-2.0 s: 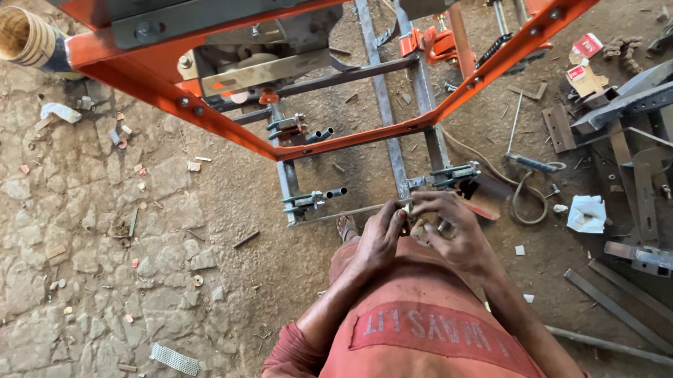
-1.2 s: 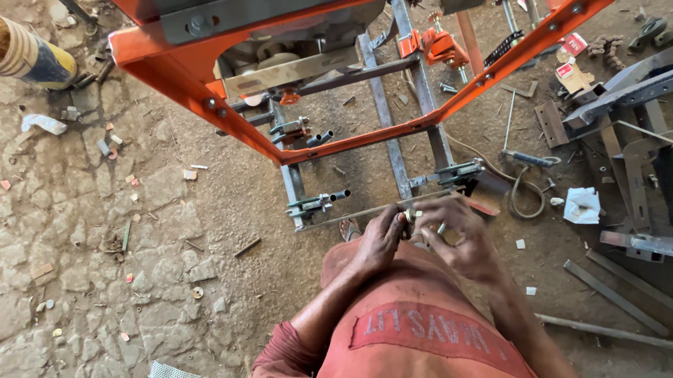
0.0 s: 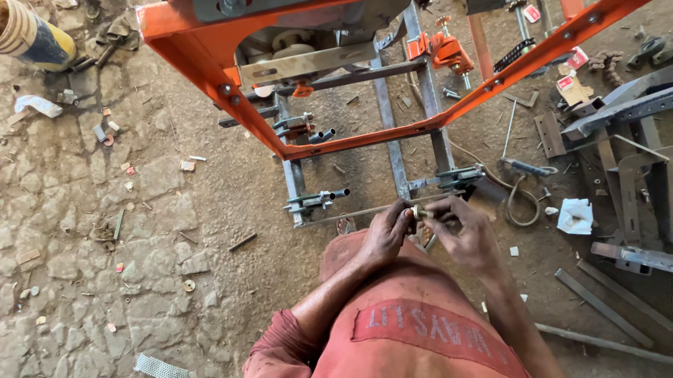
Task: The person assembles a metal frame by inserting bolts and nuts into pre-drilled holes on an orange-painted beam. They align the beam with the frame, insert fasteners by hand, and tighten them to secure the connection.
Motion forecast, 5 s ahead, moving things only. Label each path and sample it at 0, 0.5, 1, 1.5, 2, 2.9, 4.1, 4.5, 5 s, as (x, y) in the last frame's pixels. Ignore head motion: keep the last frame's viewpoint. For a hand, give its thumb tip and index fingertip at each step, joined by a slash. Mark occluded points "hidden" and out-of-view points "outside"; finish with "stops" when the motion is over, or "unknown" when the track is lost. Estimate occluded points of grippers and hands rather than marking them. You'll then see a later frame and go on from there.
brass-coloured hex bolt: (423, 213) (423, 213) (425, 213) (424, 211) (426, 213) (430, 223) (468, 297) (501, 316) (514, 316)
left hand: (409, 209)/(415, 213) (409, 210)/(412, 216) (410, 211)/(414, 214) (408, 210)/(412, 214) (407, 214)/(412, 213) (411, 221)/(412, 224) (371, 281)/(351, 286) (413, 299)/(404, 298) (415, 249)/(416, 246)
right hand: (426, 222)/(428, 208) (430, 220)/(429, 209) (427, 221)/(427, 203) (433, 222)/(433, 203) (434, 223)/(436, 206) (440, 231)/(440, 214) (452, 296)/(463, 298) (483, 314)/(489, 310) (497, 305)/(498, 295)

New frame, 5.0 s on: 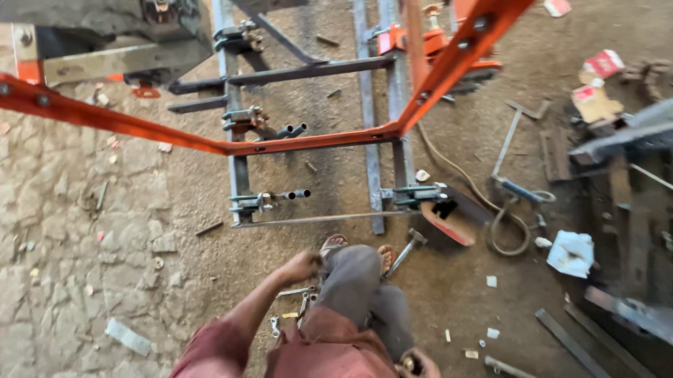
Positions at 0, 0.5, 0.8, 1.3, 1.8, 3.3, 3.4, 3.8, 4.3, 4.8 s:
brass-coloured hex bolt: (408, 363) (377, 210) hidden hidden hidden (386, 142) (383, 143) (378, 145) (381, 144) (370, 184)
brass-coloured flat washer: hidden hidden hidden hidden hidden (382, 146) (382, 146) (380, 147) (378, 147) (369, 185)
left hand: (322, 269)/(327, 266) (327, 218)/(324, 214) (321, 215)/(317, 213) (320, 216)/(316, 215) (325, 215)/(320, 215) (318, 218)/(320, 209) (319, 218)/(320, 209) (322, 220)/(321, 212) (320, 218)/(322, 212) (369, 192)/(367, 179)
right hand: (394, 347)/(399, 336) (381, 212)/(375, 210) (380, 149)/(374, 146) (386, 139)/(383, 141) (384, 138)/(381, 142) (390, 144)/(388, 140) (388, 144)/(387, 139) (378, 148)/(379, 141) (384, 144)/(382, 139) (376, 183)/(373, 178)

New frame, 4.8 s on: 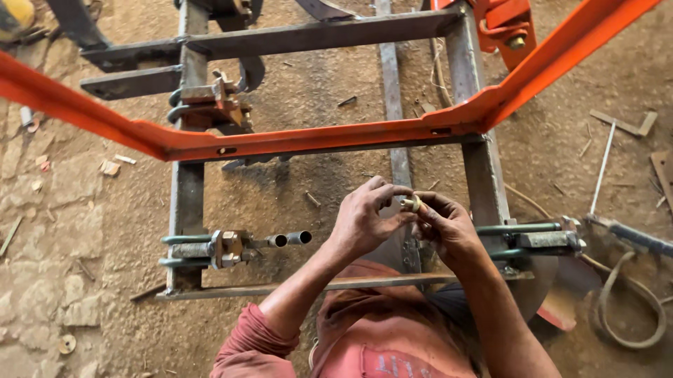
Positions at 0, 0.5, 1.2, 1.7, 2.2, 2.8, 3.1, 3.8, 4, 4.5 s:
brass-coloured hex bolt: (412, 205) (438, 214) (543, 318) (539, 319) (537, 315) (575, 210) (559, 158) (527, 45) (534, 45) (538, 42)
brass-coloured flat washer: (415, 205) (405, 197) hidden hidden (549, 234) stops
small hex nut: (405, 205) (379, 201) hidden hidden hidden (409, 136) (402, 144) stops
orange-painted beam frame: (324, 139) (324, 139) (324, 139) (324, 139) (324, 139) (326, 140) (320, 142) (305, 149) stops
left hand: (414, 219)/(410, 193) (406, 212)/(403, 198) (522, 248)/(519, 241) (541, 245)/(546, 238) (494, 209)/(502, 193) (409, 155)/(404, 122) (398, 143)/(402, 125) (397, 150)/(397, 137) stops
right hand: (421, 205)/(411, 197) (443, 212)/(436, 204) (565, 324)/(554, 305) (555, 323)/(548, 307) (551, 320)/(545, 306) (595, 216)/(567, 213) (603, 15)/(568, 22) (545, 32)/(517, 61) (549, 37)/(530, 65) (554, 34)/(534, 62)

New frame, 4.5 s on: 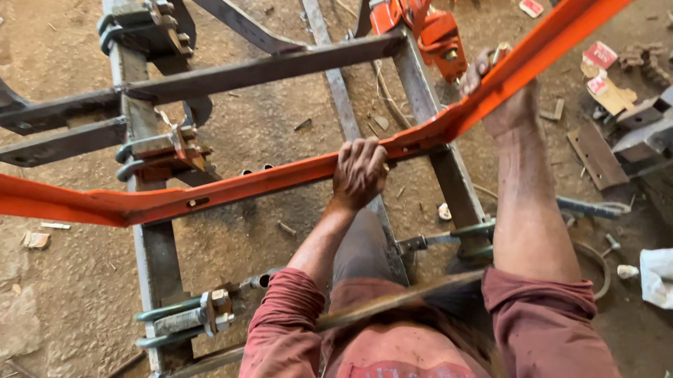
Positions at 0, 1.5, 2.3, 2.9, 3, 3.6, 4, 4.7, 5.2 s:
brass-coloured hex bolt: (500, 54) hidden (441, 241) (447, 208) (451, 196) (427, 197) (425, 159) (412, 142) (407, 142)
orange-painted beam frame: (289, 177) (286, 180) (305, 171) (308, 172) (300, 174) (281, 171) (277, 171) stops
left hand: (381, 167)/(381, 155) (379, 170)/(379, 158) (359, 211)/(353, 207) (400, 178)/(412, 149) (394, 163)/(397, 130) (384, 152)/(391, 125) (385, 155)/(391, 133) (386, 149)/(391, 129) (385, 149)/(390, 134)
right hand: (513, 45)/(498, 72) (533, 57)/(509, 66) (431, 250)/(440, 239) (453, 213)/(445, 209) (449, 198)/(446, 195) (426, 199)/(426, 188) (425, 161)/(423, 151) (406, 138)/(413, 135) (411, 140)/(412, 135)

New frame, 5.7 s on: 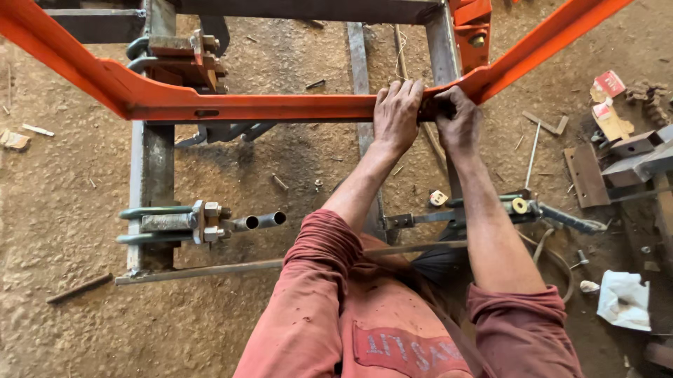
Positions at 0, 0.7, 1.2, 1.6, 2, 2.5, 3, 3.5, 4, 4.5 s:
orange-painted beam frame: (299, 107) (297, 110) (295, 113) (290, 113) (296, 108) (313, 105) (321, 102) (312, 99) (318, 101) (321, 98)
left hand: (409, 109)/(420, 85) (411, 106)/(422, 85) (408, 103)/(418, 85) (413, 102)/(420, 84) (409, 104)/(422, 78) (429, 102)/(441, 88) (437, 116)/(444, 85) (432, 101)/(444, 81) (438, 104)/(446, 86) (441, 103)/(448, 88)
right hand: (435, 109)/(435, 100) (440, 106)/(445, 95) (447, 104)/(449, 97) (436, 101)/(438, 92) (430, 99)/(434, 92) (441, 102)/(451, 87) (546, 105)/(545, 94) (522, 34)/(502, 31) (529, 48)/(506, 38) (530, 50)/(506, 38)

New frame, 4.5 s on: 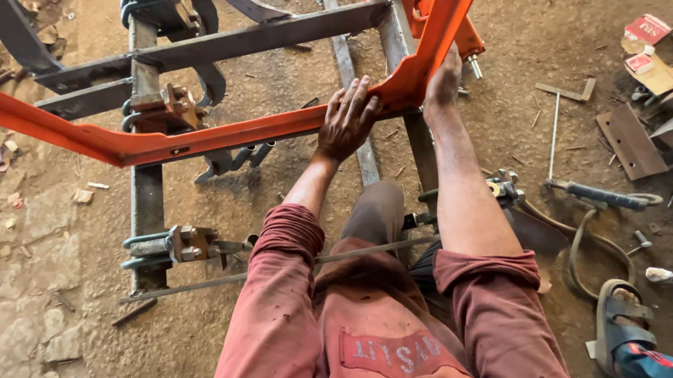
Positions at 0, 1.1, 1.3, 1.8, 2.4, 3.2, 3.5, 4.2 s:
orange-painted beam frame: (271, 128) (266, 127) (266, 125) (266, 129) (270, 129) (263, 132) (252, 136) (258, 134)
left hand: (372, 113)/(373, 98) (362, 113)/(362, 100) (359, 116)/(364, 99) (363, 115)/(370, 102) (363, 122)/(373, 101) (357, 121)/(349, 115) (357, 122)/(348, 120) (372, 111)/(359, 102)
right hand: (451, 44)/(428, 38) (452, 49)/(432, 44) (449, 54)/(433, 44) (451, 51)/(435, 41) (449, 49)/(431, 41) (463, 52)/(448, 46) (454, 54)/(441, 48) (452, 53)/(440, 48)

